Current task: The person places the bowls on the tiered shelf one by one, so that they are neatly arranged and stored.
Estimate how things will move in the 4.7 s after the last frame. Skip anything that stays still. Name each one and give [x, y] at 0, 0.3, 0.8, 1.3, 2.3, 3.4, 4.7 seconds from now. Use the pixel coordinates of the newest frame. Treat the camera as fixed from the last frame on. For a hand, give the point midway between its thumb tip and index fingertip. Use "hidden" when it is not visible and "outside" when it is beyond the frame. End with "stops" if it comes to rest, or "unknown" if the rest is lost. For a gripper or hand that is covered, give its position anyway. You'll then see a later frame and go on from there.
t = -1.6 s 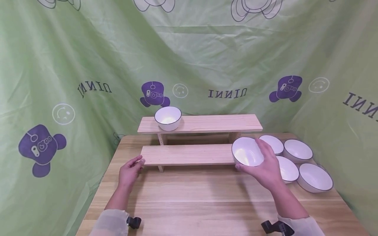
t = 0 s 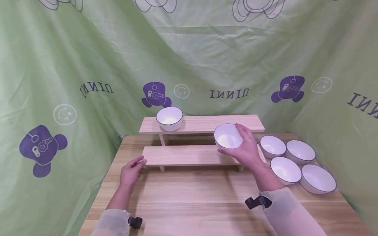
white bowl with dark rim: [228, 137] [224, 134] [218, 129] [212, 125] [200, 118] stops
right hand: [229, 136] [224, 133] [218, 128] [212, 123] [200, 115] [204, 115] [215, 120]

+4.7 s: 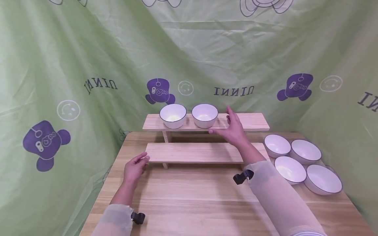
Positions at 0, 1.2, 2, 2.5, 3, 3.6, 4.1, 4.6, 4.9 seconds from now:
right hand: [219, 118] [232, 124] [240, 130] [243, 135] [247, 140] [254, 145] [260, 149] [269, 154] [272, 156]

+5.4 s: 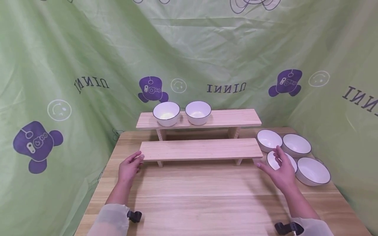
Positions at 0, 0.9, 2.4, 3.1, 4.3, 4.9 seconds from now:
right hand: [270, 155] [283, 162] [288, 170] [283, 169] [285, 172] [289, 169]

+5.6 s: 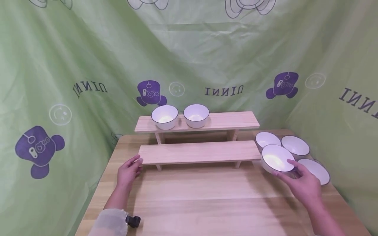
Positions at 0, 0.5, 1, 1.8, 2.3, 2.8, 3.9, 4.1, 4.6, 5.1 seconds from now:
white bowl with dark rim: [277, 160] [274, 155] [271, 150] [263, 142] [257, 135] [250, 128] [234, 118] [232, 116] [228, 114] [227, 113]
right hand: [284, 168] [280, 163] [277, 157] [270, 149] [264, 142] [257, 133] [240, 122] [237, 119] [233, 117] [231, 115]

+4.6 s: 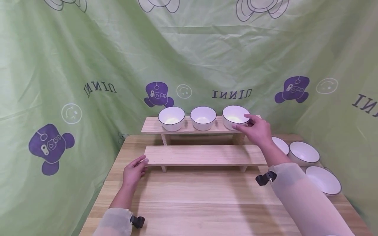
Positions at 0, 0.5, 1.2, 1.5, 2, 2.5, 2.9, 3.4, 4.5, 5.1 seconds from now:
right hand: [241, 120] [239, 118] [240, 117] [244, 117] [248, 118] [254, 121] [258, 124] [262, 127] [269, 135] [269, 139]

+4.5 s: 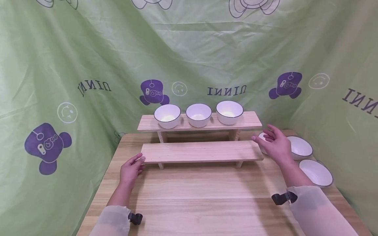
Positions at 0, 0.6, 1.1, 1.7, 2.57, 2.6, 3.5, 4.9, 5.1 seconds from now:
right hand: [263, 130] [263, 134] [266, 138] [271, 142] [278, 149] [278, 149] [284, 154] [300, 164] [302, 165]

